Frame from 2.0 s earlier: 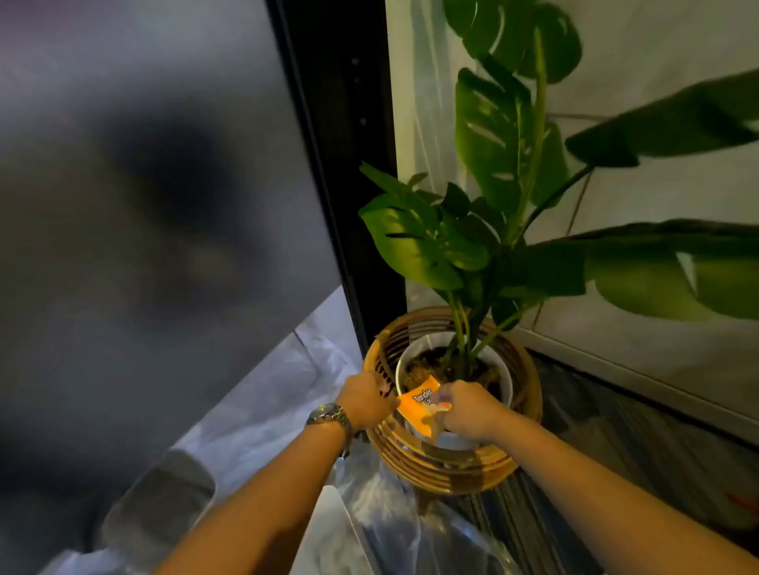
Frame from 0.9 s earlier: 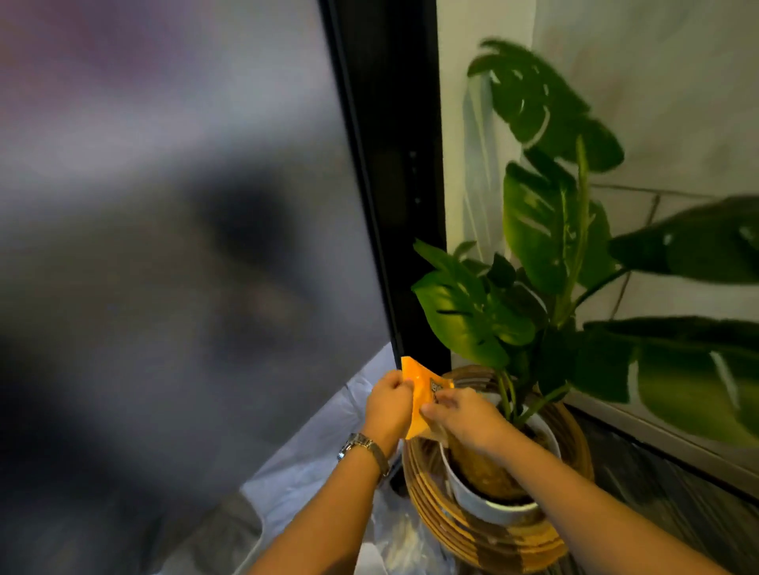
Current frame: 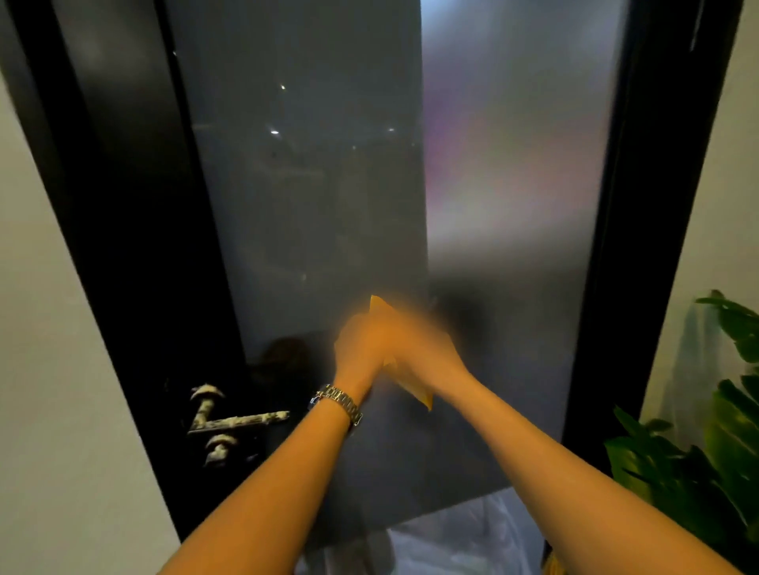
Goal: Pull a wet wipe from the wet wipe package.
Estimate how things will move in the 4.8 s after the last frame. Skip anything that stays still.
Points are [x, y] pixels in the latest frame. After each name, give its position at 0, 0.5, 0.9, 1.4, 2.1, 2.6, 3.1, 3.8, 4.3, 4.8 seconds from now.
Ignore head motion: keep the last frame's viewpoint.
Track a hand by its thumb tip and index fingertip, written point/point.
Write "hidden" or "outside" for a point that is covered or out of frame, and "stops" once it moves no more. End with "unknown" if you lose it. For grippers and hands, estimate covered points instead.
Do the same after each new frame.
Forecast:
orange wet wipe package: [401, 360] [334, 362] [338, 367] [341, 369] [347, 367] [349, 370] [362, 368] [371, 358] [362, 359] [374, 377]
white wet wipe: hidden hidden hidden hidden hidden hidden hidden [348, 336] [329, 314] [324, 376]
left hand: [378, 306]/[386, 331] [300, 337]/[303, 342] [305, 337]/[306, 348] [330, 349]/[326, 347] [345, 348]/[328, 359] [342, 350]/[332, 359] [361, 358]/[359, 346] [323, 314]/[326, 315] [297, 295]/[312, 291] [352, 324]/[352, 324]
right hand: [398, 333]/[405, 347] [384, 344]/[386, 358] [377, 336]/[368, 355] [370, 332]/[369, 330] [368, 328]/[363, 328] [376, 328]/[368, 331] [393, 324]/[383, 326] [405, 326]/[394, 327] [409, 333]/[395, 335] [397, 328]/[386, 339]

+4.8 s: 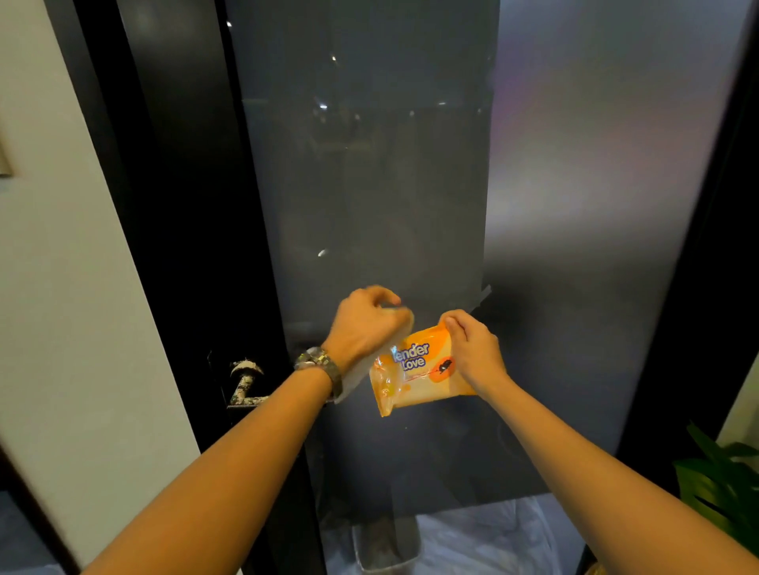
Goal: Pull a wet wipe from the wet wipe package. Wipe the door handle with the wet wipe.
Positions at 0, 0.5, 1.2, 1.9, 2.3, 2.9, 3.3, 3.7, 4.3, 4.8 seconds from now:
orange wet wipe package: [422, 368] [446, 382] [506, 374] [608, 427] [648, 524] outside outside outside outside hidden
white wet wipe: [370, 363] [375, 404] [422, 412] [514, 475] [551, 542] outside outside outside [552, 419] [469, 353]
left hand: [403, 310]/[402, 310] [442, 388]/[421, 375] [485, 393]/[471, 381] [560, 438]/[559, 428] [595, 513]/[581, 496] outside outside outside/[565, 571] [529, 386]/[539, 380] [435, 321]/[439, 338]
right hand: [450, 317]/[438, 328] [450, 320]/[439, 336] [508, 357]/[511, 364] [611, 453]/[617, 434] [702, 556]/[697, 544] outside outside outside [546, 418]/[560, 427] [497, 342]/[491, 356]

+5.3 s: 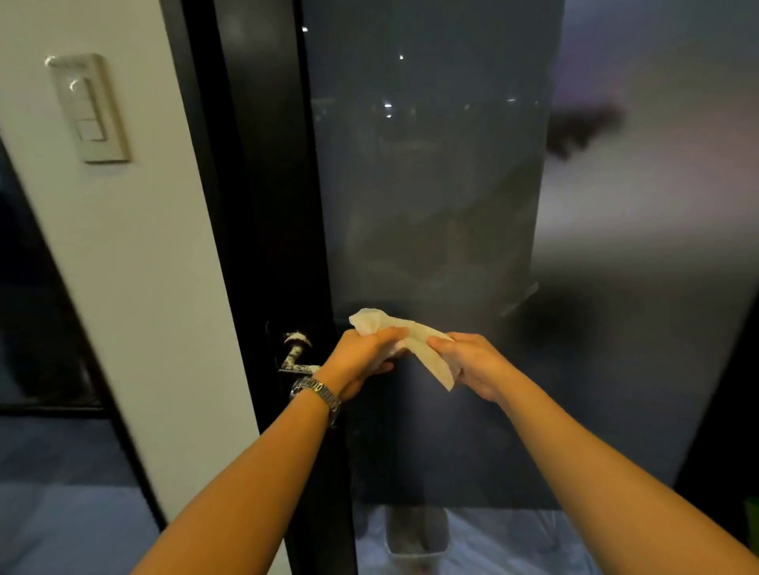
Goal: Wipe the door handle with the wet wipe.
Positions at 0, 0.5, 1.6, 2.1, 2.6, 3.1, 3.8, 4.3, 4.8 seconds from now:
white wet wipe: [414, 339] [310, 324] [281, 345] [303, 328] [315, 335] [289, 332] [315, 336] [290, 331] [302, 325]
left hand: [404, 331]/[402, 330] [297, 298]/[298, 291] [273, 338]/[281, 345] [305, 335]/[310, 348] [313, 340]/[317, 341] [287, 332]/[292, 339] [315, 337]/[321, 341] [289, 334]/[291, 340] [312, 332]/[319, 331]
right hand: [426, 340]/[421, 346] [350, 330]/[345, 331] [287, 267]/[269, 243] [290, 267]/[270, 243] [284, 290]/[274, 257] stops

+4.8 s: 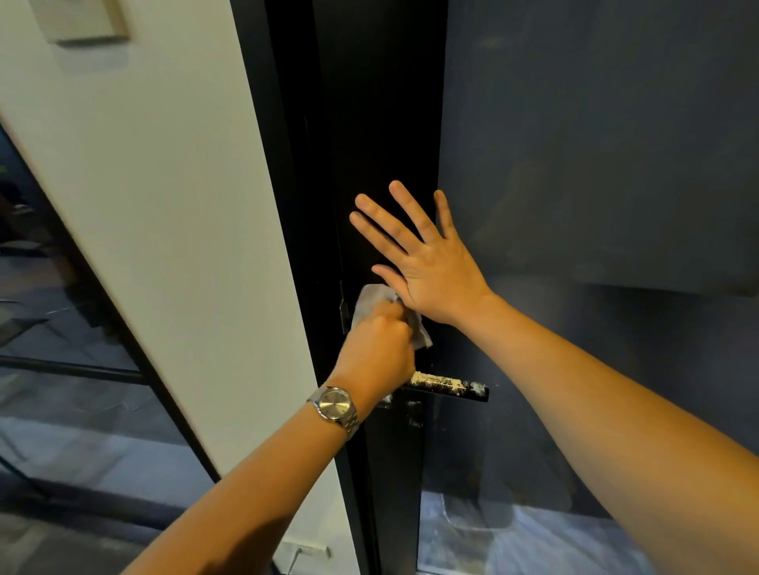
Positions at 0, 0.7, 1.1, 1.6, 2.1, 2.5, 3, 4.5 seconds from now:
white wet wipe: [397, 311] [367, 320] [360, 322] [371, 328] [364, 321] [386, 319] [388, 323] [383, 369]
left hand: [415, 324]/[420, 318] [364, 319]/[370, 333] [357, 319]/[364, 326] [351, 326]/[367, 332] [361, 317]/[362, 329] [381, 320]/[387, 331] [371, 326]/[382, 331] [353, 350]/[365, 340]

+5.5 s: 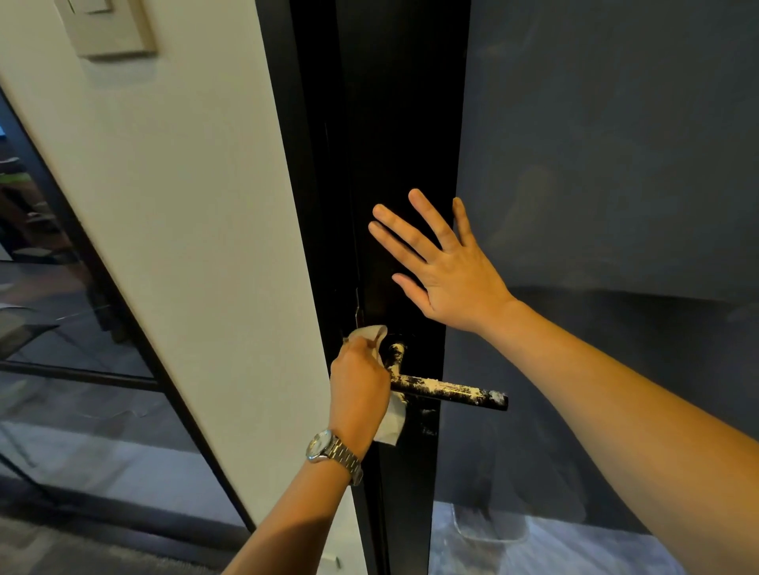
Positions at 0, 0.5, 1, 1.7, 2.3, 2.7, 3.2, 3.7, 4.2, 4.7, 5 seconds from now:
white wet wipe: [387, 391] [392, 401] [382, 363] [399, 328] [393, 346] [388, 362] [382, 390] [379, 384] [383, 395] [408, 411] [409, 416]
left hand: [365, 346]/[372, 341] [363, 357]/[373, 351] [363, 342]/[374, 323] [391, 331]/[398, 331] [379, 337]/[389, 340] [374, 340]/[387, 342] [391, 347]/[403, 340] [399, 341]/[406, 338] [398, 348]/[407, 347] [417, 364]/[424, 369] [432, 373]/[433, 366]

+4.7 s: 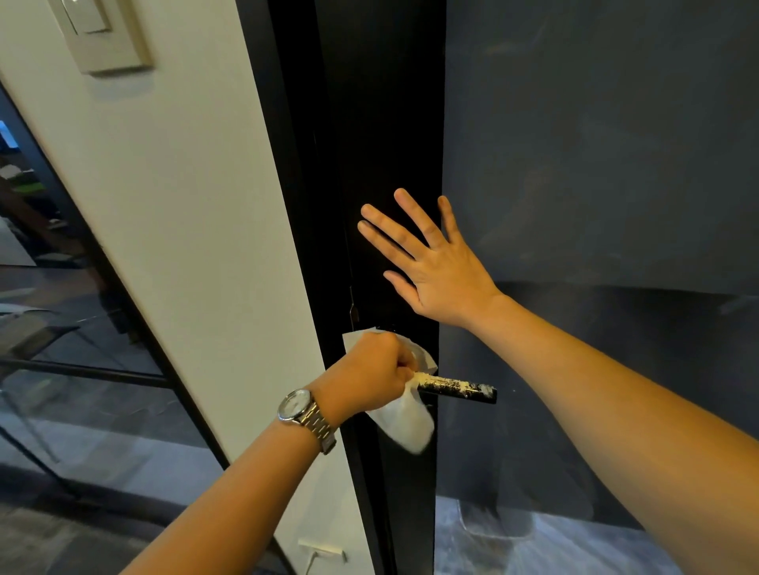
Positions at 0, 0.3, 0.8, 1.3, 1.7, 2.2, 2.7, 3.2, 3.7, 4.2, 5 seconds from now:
white wet wipe: [401, 405] [401, 410] [401, 371] [442, 349] [445, 353] [486, 372] [434, 390] [426, 393] [453, 401] [437, 390] [424, 433]
left hand: [409, 360]/[417, 365] [423, 369]/[426, 362] [397, 312]/[401, 316] [439, 316]/[436, 309] [438, 321]/[445, 316] [396, 222]/[415, 199] [429, 231]/[409, 160] [441, 258]/[410, 180] stops
right hand: [385, 265]/[367, 217] [386, 266]/[366, 219] [437, 252]/[416, 257] [436, 348]/[435, 364] [467, 345]/[463, 358] [503, 344]/[493, 350] [430, 405]/[416, 360] [427, 398]/[415, 367] [465, 393]/[444, 369] [436, 373]/[427, 366] [403, 362]/[411, 367]

